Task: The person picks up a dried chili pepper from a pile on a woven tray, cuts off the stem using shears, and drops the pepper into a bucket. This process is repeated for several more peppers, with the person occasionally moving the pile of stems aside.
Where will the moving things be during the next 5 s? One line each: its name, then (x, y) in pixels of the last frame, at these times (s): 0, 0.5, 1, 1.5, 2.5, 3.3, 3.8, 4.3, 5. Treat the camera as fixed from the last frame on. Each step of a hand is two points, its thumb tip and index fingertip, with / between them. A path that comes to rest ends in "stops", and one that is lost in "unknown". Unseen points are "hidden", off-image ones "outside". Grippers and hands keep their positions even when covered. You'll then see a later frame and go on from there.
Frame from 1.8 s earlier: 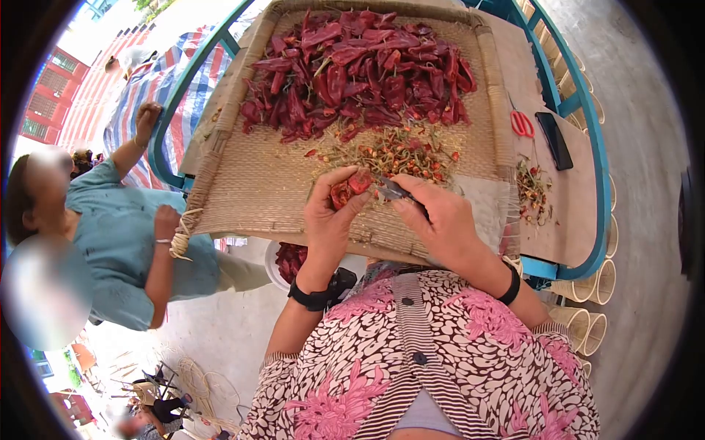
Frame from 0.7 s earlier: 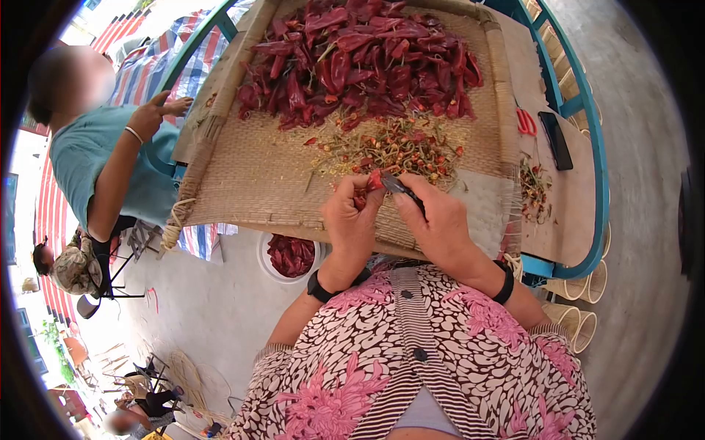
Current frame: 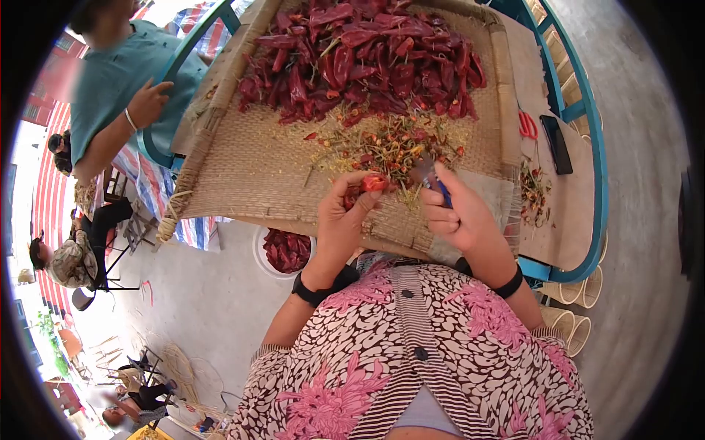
blue-handled shears: (433, 179) (428, 182) (423, 183) (426, 176) (418, 185) (390, 179) (402, 184) (419, 176) (400, 194)
handful of dried red chilies: (366, 187) (251, 234) (267, 251) hidden hidden hidden hidden hidden hidden
dried red chili pepper: hidden hidden hidden hidden (342, 137) (355, 170) (373, 184) stops
left hand: (377, 190)/(374, 176) (257, 236)/(250, 223) (272, 247)/(264, 239) (314, 252)/(317, 221) (357, 124)/(359, 108) (356, 178)/(358, 170) (375, 183)/(380, 179) (372, 185)/(380, 177) (367, 190)/(378, 172)
right hand: (442, 162)/(430, 180) (433, 173)/(427, 182) (430, 172)/(419, 180) (434, 163)/(421, 172) (422, 164)/(410, 173) (391, 199)/(393, 159) (409, 204)/(410, 169) (419, 191)/(417, 181) (406, 210)/(408, 179)

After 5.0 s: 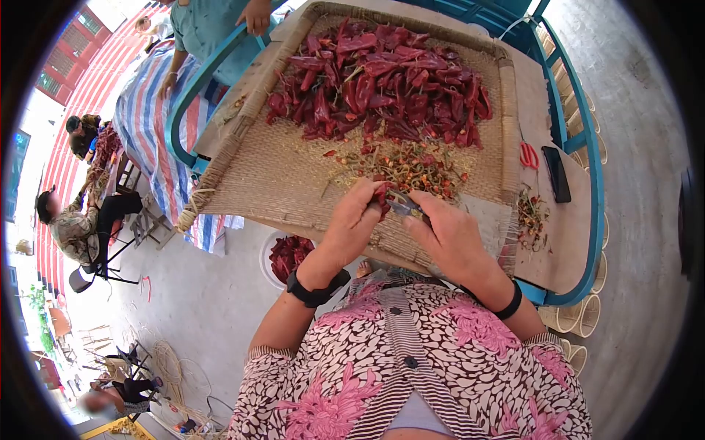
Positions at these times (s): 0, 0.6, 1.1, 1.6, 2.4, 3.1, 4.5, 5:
blue-handled shears: (408, 207) (421, 196) (423, 202) (423, 207) (426, 201) (422, 200) (415, 199) (411, 205)
dried red chili pepper: (381, 197) (401, 191) (400, 188) (405, 193) (396, 190) (402, 192) (391, 183) (392, 192)
left hand: (379, 203)/(389, 188) (402, 201)/(402, 174) (401, 195)/(397, 178) (407, 191)/(411, 188) (392, 184)/(394, 183) (406, 195)/(407, 190) (383, 189)/(390, 183) (384, 196)/(388, 188)
right hand: (412, 221)/(415, 195) (427, 210)/(415, 204) (423, 215)/(426, 198) (436, 205)/(429, 216) (430, 213)/(422, 201) (437, 192)/(424, 201) (411, 210)/(414, 198) (412, 211)/(411, 214)

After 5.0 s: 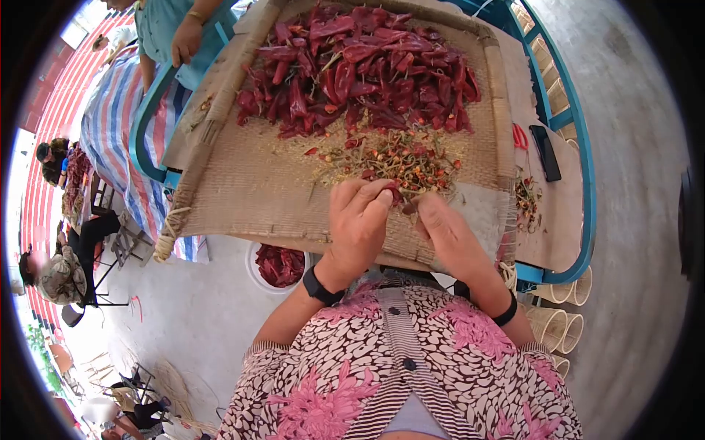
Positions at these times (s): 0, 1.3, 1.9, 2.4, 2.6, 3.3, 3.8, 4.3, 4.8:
blue-handled shears: (413, 206) (404, 201) (409, 202) (428, 184) (431, 172) (444, 181) (432, 177) (417, 189) (431, 207)
dried red chili pepper: (392, 195) (383, 189) (377, 189) (321, 196) (336, 163) (364, 162) (382, 162) (362, 196) (374, 208)
dried red chili pepper: hidden hidden hidden hidden hidden (380, 116) (407, 166) (386, 202) (398, 194)
left hand: (382, 198)/(388, 191) (380, 195)/(377, 190) (378, 188)/(367, 189) (333, 200)/(325, 182) (334, 165)/(329, 154) (371, 122)/(371, 109) (409, 175)/(400, 159) (393, 188)/(388, 177) (400, 199)/(398, 187)
right hand: (416, 213)/(412, 214) (410, 196)/(400, 201) (416, 186)/(399, 200) (427, 191)/(435, 168) (430, 188)/(434, 164) (439, 190)/(443, 175) (415, 183)/(414, 174) (417, 201)/(410, 193) (426, 222)/(426, 190)

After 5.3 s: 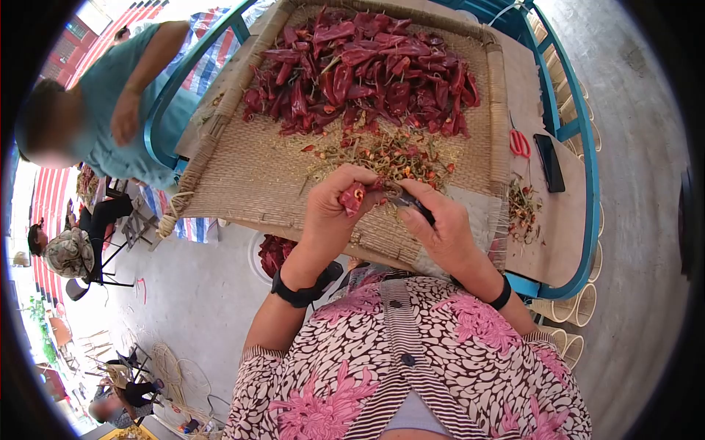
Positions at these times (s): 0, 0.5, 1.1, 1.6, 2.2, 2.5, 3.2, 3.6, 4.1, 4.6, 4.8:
blue-handled shears: (409, 201) (398, 198) (392, 210) (399, 205) (383, 195) (376, 202) (382, 196) (381, 214) (375, 218) (373, 227) (375, 233)
dried red chili pepper: (352, 198) (356, 201) (341, 198) (338, 196) (339, 195) (335, 199) (345, 206) (331, 202) (328, 197) (322, 208) (324, 210)
dried red chili pepper: (377, 186) (377, 189) (372, 194) (365, 188) (361, 186) (362, 191) (363, 190) (358, 200) (353, 204) (348, 214) (349, 220)
left hand: (380, 195)/(377, 181) (383, 202)/(379, 194) (366, 201)/(368, 193) (365, 193)/(368, 189) (361, 190)/(364, 186) (359, 193)/(362, 187) (364, 197)/(365, 189) (353, 201)/(357, 196) (338, 202)/(352, 198) (333, 214)/(342, 213) (334, 218)/(346, 218)
right hand: (401, 214)/(406, 184) (397, 209)/(401, 190) (398, 218)/(389, 212) (392, 215)/(395, 194) (383, 206)/(388, 184) (385, 203)/(376, 207) (381, 201)/(387, 197) (386, 196)/(379, 220) (382, 201)/(364, 226) (382, 204)/(359, 233) (382, 214)/(360, 246)

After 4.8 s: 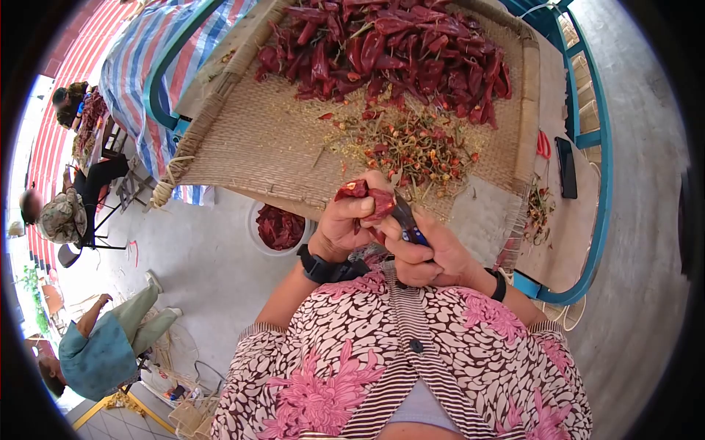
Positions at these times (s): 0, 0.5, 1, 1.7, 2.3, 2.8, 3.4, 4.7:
blue-handled shears: (409, 224) (408, 235) (479, 194) (445, 174) (446, 189) (449, 185) (428, 180) (421, 185)
dried red chili pepper: (351, 190) (351, 201) (306, 197) (277, 73) (267, 82) (256, 93) (171, 256) hidden
dried red chili pepper: (379, 206) (378, 218) (338, 228) hidden hidden (280, 118) (192, 261) hidden
dried red chili pepper: hidden hidden hidden hidden (319, 60) (308, 82) (182, 233) hidden
left hand: (363, 202)/(374, 202) (361, 212)/(363, 217) (312, 209)/(324, 203) (297, 77)/(293, 75) (312, 64)/(320, 58) (309, 95)/(292, 77) (189, 240)/(181, 231) (285, 293)/(289, 268)
right hand: (418, 204)/(390, 236) (417, 211)/(394, 252) (493, 178)/(456, 192) (440, 184)/(446, 154) (445, 204)/(444, 172) (439, 196)/(436, 170) (418, 185)/(407, 170) (406, 193)/(399, 180)

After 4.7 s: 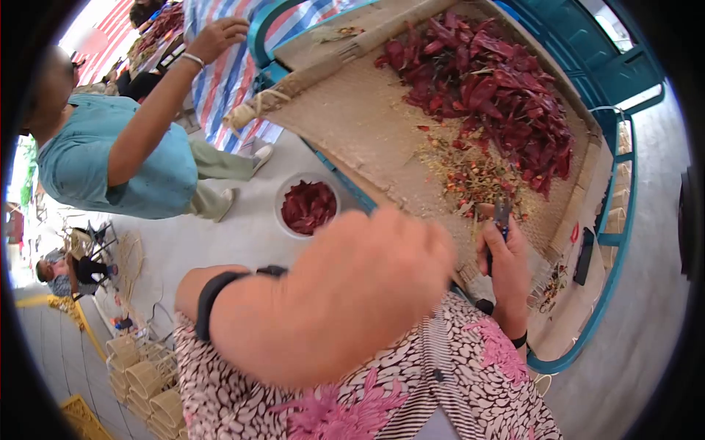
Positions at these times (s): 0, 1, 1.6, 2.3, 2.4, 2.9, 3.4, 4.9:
blue-handled shears: (501, 221) hidden (534, 239) (519, 219) (514, 219) (516, 237) (508, 237) (509, 239)
bright red chili pepper: hidden hidden (501, 58) (480, 160) (479, 167) (487, 195) (481, 202) (492, 223)
left hand: (405, 266)/(423, 242) (554, 192)/(556, 186) (507, 81)/(511, 75) (483, 156)/(487, 160) (482, 162)/(485, 167) (492, 192)/(493, 192) (486, 199)/(488, 198) (488, 222)/(492, 209)
right hand: (490, 222)/(483, 210) (509, 228)/(504, 214) (526, 239)/(519, 226) (511, 222)/(518, 205) (505, 224)/(516, 205) (512, 246)/(517, 230) (508, 246)/(505, 230) (509, 251)/(518, 235)

